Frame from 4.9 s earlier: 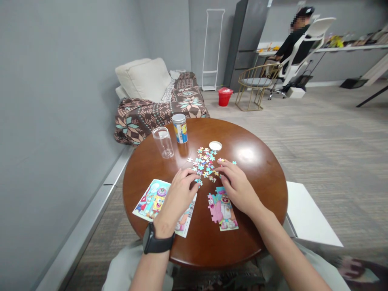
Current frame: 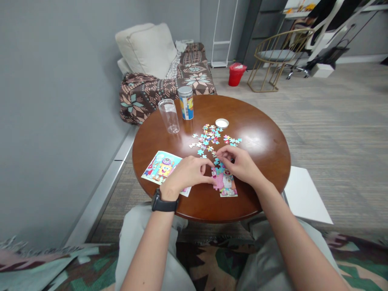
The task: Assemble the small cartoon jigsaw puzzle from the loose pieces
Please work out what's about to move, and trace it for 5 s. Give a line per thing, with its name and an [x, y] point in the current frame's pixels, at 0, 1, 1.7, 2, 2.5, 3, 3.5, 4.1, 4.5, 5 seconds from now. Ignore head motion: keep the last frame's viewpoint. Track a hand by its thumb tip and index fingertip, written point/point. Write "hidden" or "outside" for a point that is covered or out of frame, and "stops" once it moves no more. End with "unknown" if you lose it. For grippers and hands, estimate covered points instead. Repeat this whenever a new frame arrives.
left hand: [217, 180]/[213, 172] [218, 181]/[212, 172] [218, 180]/[212, 172] [218, 180]/[213, 172] [218, 183]/[213, 170] [209, 162]/[204, 163] [197, 159]/[199, 153] [200, 157]/[199, 157] [198, 159]/[197, 156] [205, 158]/[205, 160]
right hand: [218, 157]/[215, 157] [221, 161]/[217, 162] [222, 163]/[217, 161] [222, 163]/[217, 161] [226, 154]/[219, 157] [238, 149]/[231, 148] [225, 156]/[215, 155] [221, 156]/[213, 157] [219, 158]/[212, 159] [218, 157]/[207, 156]

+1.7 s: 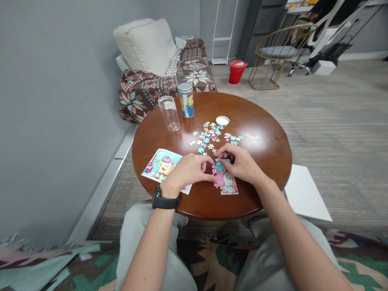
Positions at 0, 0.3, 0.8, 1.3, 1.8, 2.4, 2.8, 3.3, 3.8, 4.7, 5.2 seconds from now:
light blue puzzle piece: [204, 154] [204, 154] [204, 154] [204, 154] [204, 154] [206, 156] [207, 158] [210, 158] [213, 161] stops
left hand: [219, 178]/[213, 170] [219, 178]/[213, 170] [218, 181]/[213, 168] [209, 160]/[204, 160] [197, 157]/[199, 151] [201, 155]/[200, 155] [198, 157]/[198, 154] [205, 156]/[206, 158] [210, 160]/[213, 161] [209, 161]/[214, 163] [217, 169]/[215, 164]
right hand: [222, 161]/[218, 159] [222, 161]/[218, 159] [226, 152]/[220, 155] [238, 146]/[232, 145] [225, 154]/[216, 153] [221, 154]/[214, 155] [220, 155]/[213, 157] [219, 154]/[208, 154] [219, 154]/[211, 159] [219, 154]/[212, 159] [239, 148]/[234, 140]

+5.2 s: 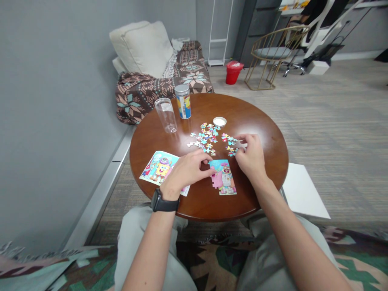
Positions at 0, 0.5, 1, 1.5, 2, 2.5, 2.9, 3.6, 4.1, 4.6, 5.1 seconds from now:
blue and pink puzzle piece: hidden [226, 155] [224, 153] [223, 153] [223, 154] [222, 153] [222, 154] [222, 154] [223, 153] [223, 154] [225, 147]
left hand: [214, 170]/[213, 165] [208, 160]/[213, 158] [209, 161]/[213, 155] [211, 161]/[215, 155] [207, 160]/[211, 155] stops
right hand: [237, 149]/[232, 140] [233, 153]/[225, 146] [228, 154]/[220, 150] [228, 152]/[221, 150] [228, 153]/[222, 151] [227, 153]/[219, 152] [226, 154]/[219, 153] [226, 154]/[220, 152] [227, 154]/[220, 151] [225, 155]/[220, 154] [227, 147]/[226, 146]

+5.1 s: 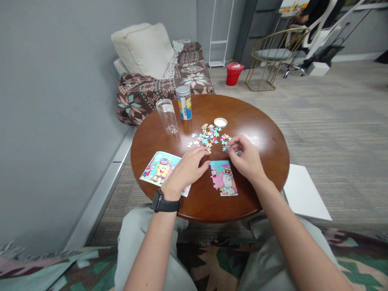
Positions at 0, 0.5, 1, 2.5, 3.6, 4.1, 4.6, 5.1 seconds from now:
blue and pink puzzle piece: [226, 148] [225, 148] [224, 149] [213, 157] stops
right hand: [228, 148]/[226, 147] [225, 149]/[222, 147] [223, 150]/[223, 147] [216, 156]/[214, 156] [215, 160]/[211, 157] stops

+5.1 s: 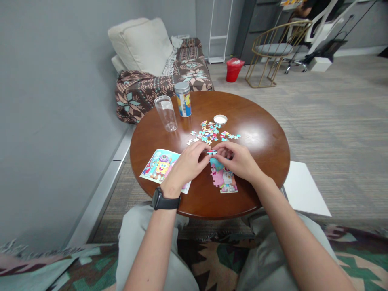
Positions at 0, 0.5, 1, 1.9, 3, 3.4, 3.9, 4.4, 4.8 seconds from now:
left hand: [208, 155]/[212, 153] [211, 154]/[211, 156] [211, 159]/[211, 158] [211, 155]/[212, 158] [210, 155]/[212, 154] [210, 152]/[211, 157] [210, 155]/[209, 157] [210, 158]/[211, 159] [211, 158]/[211, 162]

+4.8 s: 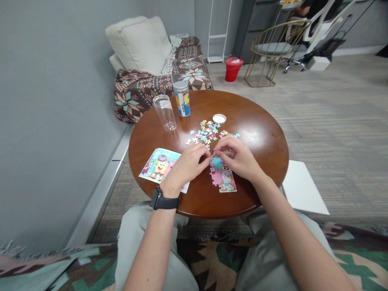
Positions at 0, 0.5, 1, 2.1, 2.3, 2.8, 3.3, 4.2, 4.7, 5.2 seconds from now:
left hand: [210, 158]/[210, 161] [208, 151]/[209, 157] [209, 156]/[211, 153] stops

